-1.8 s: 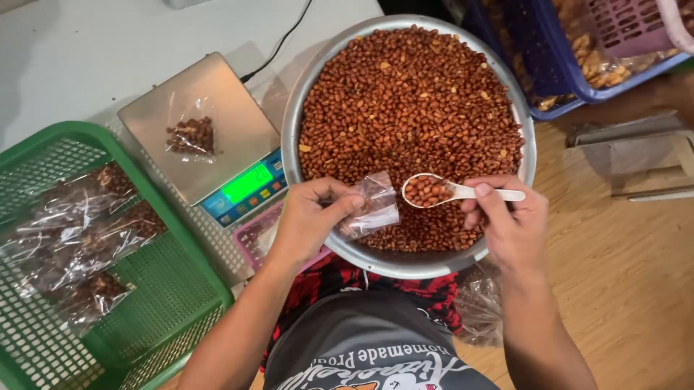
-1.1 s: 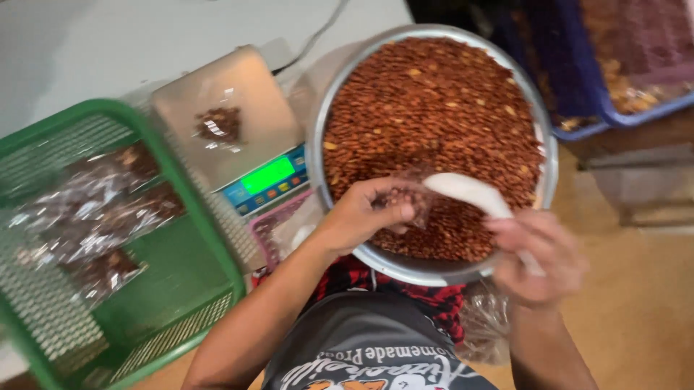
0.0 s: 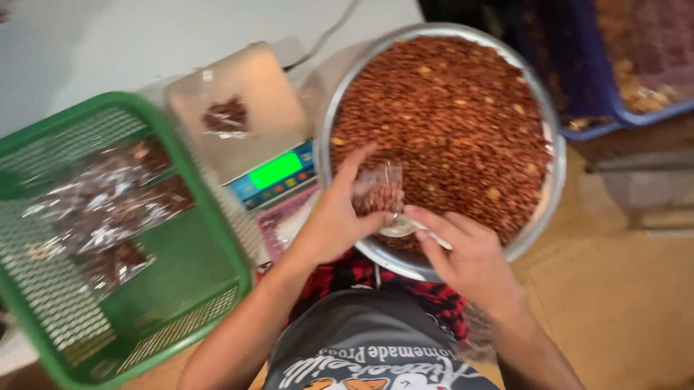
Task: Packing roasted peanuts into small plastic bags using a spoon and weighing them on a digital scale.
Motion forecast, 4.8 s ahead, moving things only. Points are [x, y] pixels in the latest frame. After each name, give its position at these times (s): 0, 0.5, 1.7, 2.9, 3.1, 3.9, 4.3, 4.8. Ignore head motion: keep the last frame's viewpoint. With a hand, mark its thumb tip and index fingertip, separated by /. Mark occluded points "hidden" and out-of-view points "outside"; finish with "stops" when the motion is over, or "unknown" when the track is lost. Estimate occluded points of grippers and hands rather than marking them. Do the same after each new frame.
white plastic spoon: [414, 226] hidden [408, 220] [445, 203] [424, 206] [500, 210] [487, 195] [456, 200]
small clear bag of peanuts: [378, 193] [408, 217] hidden [122, 263] stops
small clear bag of peanuts: hidden hidden hidden hidden hidden [413, 208] [407, 202] [222, 88]
left hand: [386, 225]/[375, 147] [408, 219]/[416, 202] [204, 242]/[209, 223] [301, 223]/[302, 225] [302, 225]/[280, 239] [419, 201]/[414, 191] [411, 216]/[419, 196] [227, 87]/[218, 89]
right hand: [424, 233]/[409, 214] [431, 232]/[414, 216] [425, 222]/[419, 194] [457, 202]/[460, 200] [425, 207]/[418, 206] [521, 205]/[512, 202] [503, 224]/[511, 219] [473, 212]/[475, 197]

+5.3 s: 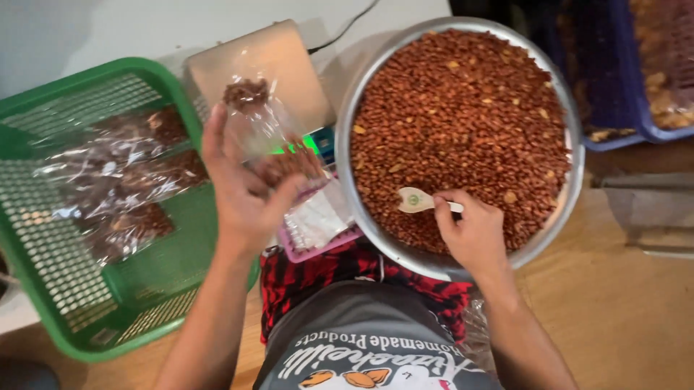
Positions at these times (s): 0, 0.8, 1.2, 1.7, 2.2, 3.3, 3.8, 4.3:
white plastic spoon: [427, 202] [497, 192] [485, 182] [452, 189] [457, 190] [509, 217] [502, 212] [499, 204]
small clear bag of peanuts: [284, 163] [409, 205] [382, 206] [158, 233] [150, 229] stops
small clear bag of peanuts: [247, 94] [247, 94] [247, 94] [247, 94] [247, 94] [247, 94] [247, 94] [286, 106]
small clear bag of peanuts: hidden hidden hidden hidden hidden [418, 210] [443, 210] hidden
left hand: [295, 185]/[214, 114] [412, 232]/[412, 158] [376, 211]/[385, 204] [144, 239]/[144, 227] [319, 219]/[307, 215] [418, 200]/[422, 197] [463, 236]/[467, 199] [286, 87]/[289, 110]
right hand: [441, 203]/[441, 198] [517, 196]/[508, 192] [512, 210]/[507, 202] [475, 200]/[474, 192] [478, 204]/[476, 190] [533, 219]/[523, 212] [522, 231]/[504, 229] [516, 221]/[519, 210]

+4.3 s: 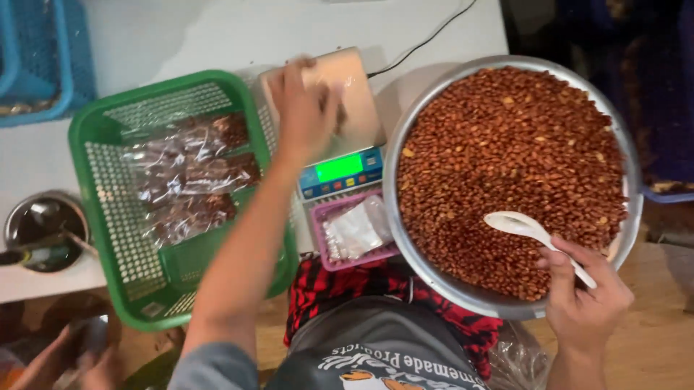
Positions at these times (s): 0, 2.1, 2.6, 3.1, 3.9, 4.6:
white plastic spoon: [538, 233] hidden [508, 235] [563, 260] [534, 240] [490, 225]
small clear bag of peanuts: hidden [310, 112] [310, 112] [310, 112] [310, 112] [224, 104]
small clear bag of peanuts: hidden hidden [425, 224] [466, 228] [385, 158] [315, 101]
left hand: [338, 92]/[338, 114] [333, 227]/[331, 214] [398, 230]/[408, 225] [463, 225]/[455, 215] [384, 149]/[396, 152] [209, 99]/[208, 93]

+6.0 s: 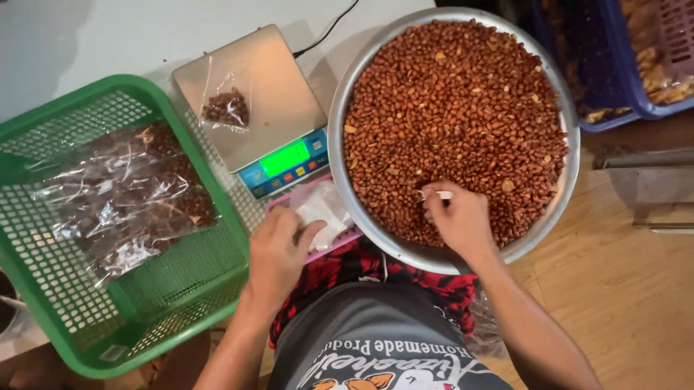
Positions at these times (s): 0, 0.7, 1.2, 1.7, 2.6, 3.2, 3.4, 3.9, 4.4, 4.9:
white plastic spoon: [434, 196] [481, 191] [471, 184] [473, 190] [463, 192] [460, 191] [462, 179] [448, 194] [465, 189] [469, 163]
small clear bag of peanuts: [226, 105] [226, 105] [226, 105] [226, 105] [378, 193] [357, 193] [368, 193] [363, 197] [374, 198] [395, 192]
small clear bag of peanuts: hidden [399, 185] [430, 193] [220, 79] [233, 110] stops
left hand: [328, 223]/[302, 231] [387, 182]/[386, 176] [433, 211]/[435, 179] [233, 72]/[225, 91] [386, 226]/[373, 149] [371, 217]/[360, 153] [375, 219]/[370, 159] [372, 221]/[367, 163] [381, 223]/[379, 165] [399, 219]/[396, 166]
right hand: [432, 197]/[426, 194] [506, 187]/[494, 185] [489, 207]/[471, 200] [492, 204]/[493, 194] [484, 189]/[475, 189] [479, 186]/[470, 186] [477, 177]/[469, 175] [467, 189]/[457, 187] [487, 185]/[475, 187] [491, 194]/[481, 183]

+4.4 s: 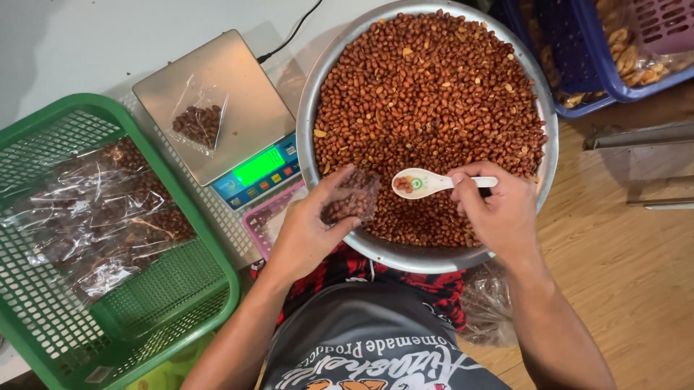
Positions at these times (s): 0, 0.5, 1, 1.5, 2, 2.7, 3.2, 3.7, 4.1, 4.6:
white plastic spoon: [440, 183] [439, 157] [436, 184] [392, 187] [430, 175] [424, 171] [395, 163] [402, 166] [402, 167] [424, 182]
small clear bag of peanuts: [351, 198] [371, 190] [192, 88] [205, 123] stops
small clear bag of peanuts: [198, 121] [198, 121] [198, 121] [219, 178] [336, 199] [119, 248] [63, 326] [93, 309] [115, 277] [108, 310]
left hand: [357, 224]/[350, 165] [374, 219]/[368, 165] [203, 91]/[198, 88] [236, 188]/[162, 160] [339, 227]/[324, 156] [151, 243]/[143, 229] [64, 342]/[57, 308] [83, 317]/[66, 313] [121, 287]/[109, 294] [289, 218]/[281, 214]
right hand: [462, 178]/[449, 181] [463, 187]/[451, 177] [454, 197]/[453, 184] [405, 188]/[405, 182] [451, 182]/[445, 168] [447, 184]/[447, 179] [416, 168]/[416, 164] [424, 173]/[423, 170] [425, 174]/[421, 167] [437, 181]/[440, 177]

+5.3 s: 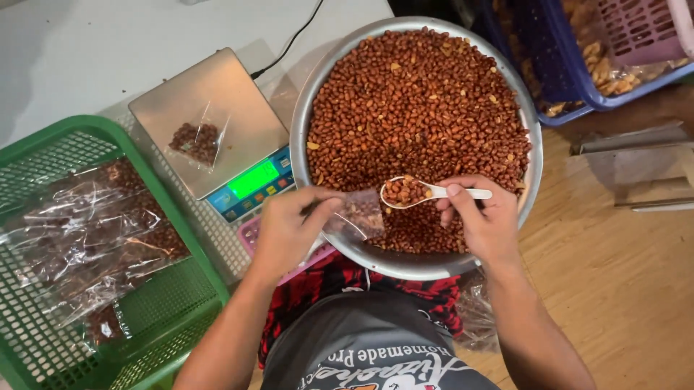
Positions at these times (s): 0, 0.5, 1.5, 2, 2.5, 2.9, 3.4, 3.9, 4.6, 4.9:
white plastic spoon: [432, 192] [417, 184] [413, 175] [399, 168] [392, 169] [395, 175] [403, 192] [438, 182] [416, 184] [466, 161]
small clear bag of peanuts: [197, 140] [197, 140] [62, 173] [121, 318] [112, 302] [115, 315] stops
small clear bag of peanuts: [356, 214] [392, 194] [200, 130] stops
small clear bag of peanuts: hidden hidden hidden hidden hidden hidden hidden [359, 206] [397, 199] [318, 155]
left hand: [338, 206]/[344, 204] [397, 216]/[393, 174] [33, 173]/[21, 168] [118, 341]/[107, 324] [130, 305]/[79, 301] [283, 236]/[267, 230] [299, 235]/[270, 252] [344, 192]/[354, 189] [398, 209]/[396, 176] [305, 158]/[312, 159]
right hand: [452, 187]/[444, 185] [439, 200]/[428, 194] [435, 182]/[435, 178] [418, 171]/[418, 166] [410, 170]/[412, 163] [412, 179]/[409, 170] [401, 192]/[395, 193] [460, 175]/[452, 175] [436, 194]/[426, 196] [490, 183]/[491, 177]

